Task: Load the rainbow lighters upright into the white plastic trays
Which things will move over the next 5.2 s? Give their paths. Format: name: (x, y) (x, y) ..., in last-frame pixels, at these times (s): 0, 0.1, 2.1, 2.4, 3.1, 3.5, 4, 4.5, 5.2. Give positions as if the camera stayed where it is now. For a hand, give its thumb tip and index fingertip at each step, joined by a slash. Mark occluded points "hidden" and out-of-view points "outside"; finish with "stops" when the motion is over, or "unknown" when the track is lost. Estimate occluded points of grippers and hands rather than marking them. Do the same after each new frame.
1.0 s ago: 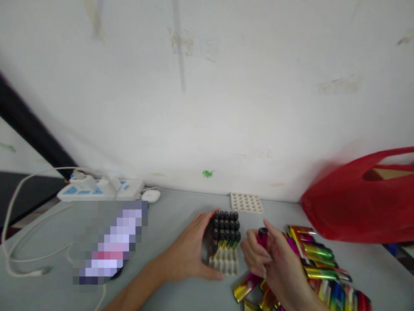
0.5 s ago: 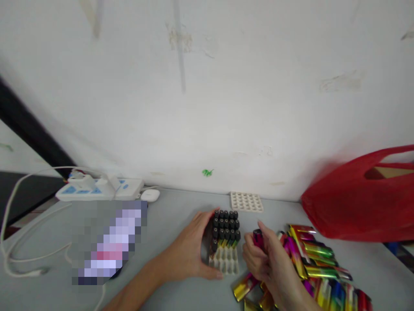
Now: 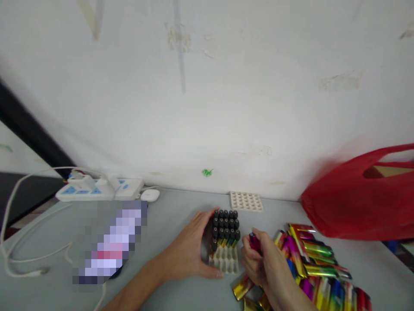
magenta and gold lighter: (255, 244) (254, 243) hidden (259, 235) (226, 250) (221, 249) (221, 249) (221, 246) (221, 245)

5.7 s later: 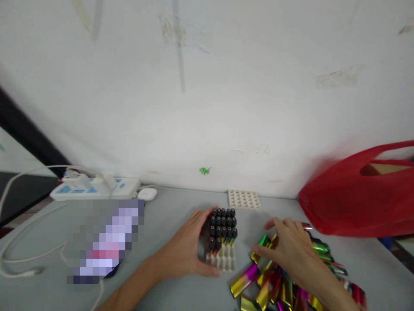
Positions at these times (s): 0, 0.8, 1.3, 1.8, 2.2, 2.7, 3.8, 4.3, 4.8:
green and gold lighter: (260, 248) (252, 231) (249, 226) (268, 245) (258, 235) (257, 243) (256, 243) (256, 244) (255, 241)
right hand: (256, 244)/(265, 231) (245, 228)/(250, 230) (240, 221)/(242, 226) (261, 212)/(259, 237) (259, 216)/(248, 237) (252, 225)/(254, 259) (251, 223)/(254, 252) (251, 229)/(253, 257) (255, 227)/(248, 249)

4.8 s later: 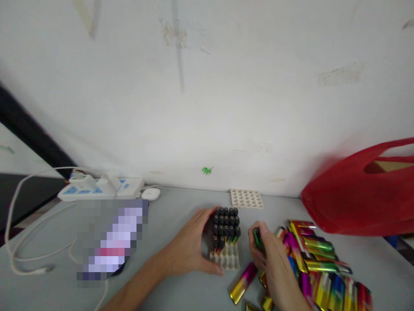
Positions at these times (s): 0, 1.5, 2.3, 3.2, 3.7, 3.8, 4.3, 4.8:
green and gold lighter: (258, 239) (230, 246) (227, 243) stops
magenta and gold lighter: (243, 283) (243, 283) (243, 283) (240, 279) (240, 265) (243, 263) (257, 255) (259, 244)
right hand: (258, 225)/(251, 247) (233, 255)/(225, 242) (244, 242)/(240, 228) (246, 292)/(246, 271) (242, 263)/(246, 264) (244, 256)/(248, 260) (252, 235)/(253, 244) (254, 232)/(255, 239)

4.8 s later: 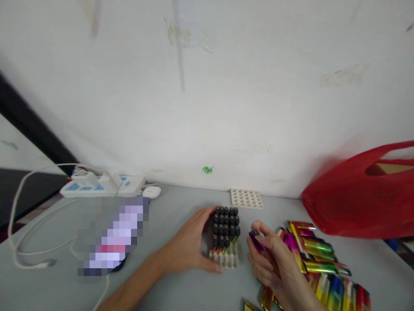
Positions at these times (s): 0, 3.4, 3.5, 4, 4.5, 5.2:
magenta and gold lighter: (258, 244) hidden (256, 236) (238, 245) (235, 248) (232, 242)

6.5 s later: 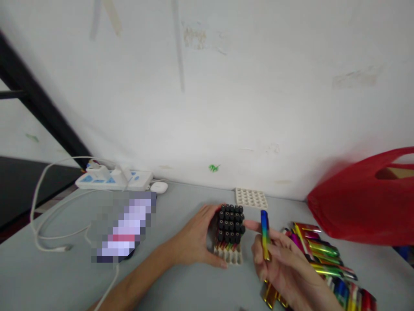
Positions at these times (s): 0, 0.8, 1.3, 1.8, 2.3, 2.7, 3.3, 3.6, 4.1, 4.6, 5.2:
blue and gold lighter: (265, 235) (264, 242) (260, 241) (268, 245) (264, 238) (262, 243) (263, 246) (261, 246) (262, 245) (260, 241) (250, 242)
right hand: (265, 243)/(249, 228) (259, 224)/(266, 260) (257, 224)/(258, 258) (268, 226)/(264, 257) (265, 223)/(257, 252) (262, 225)/(256, 257) (260, 226)/(263, 262) (255, 229)/(259, 260) (255, 228)/(259, 259) (258, 225)/(251, 250) (252, 233)/(247, 237)

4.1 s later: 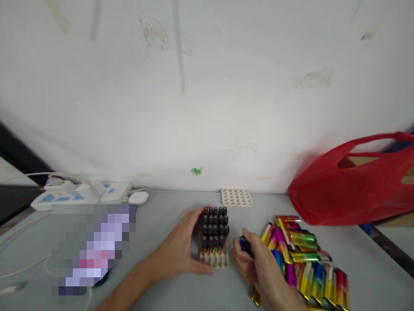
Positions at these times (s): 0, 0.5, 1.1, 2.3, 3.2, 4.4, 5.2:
blue and gold lighter: (246, 245) (244, 241) (234, 244) (229, 243) stops
blue and gold lighter: hidden hidden hidden hidden hidden (213, 289) outside
right hand: (239, 229)/(245, 259) (242, 225)/(237, 251) (236, 235)/(232, 239) (232, 247)/(227, 242) (232, 248)/(240, 251) (213, 294)/(216, 275) outside

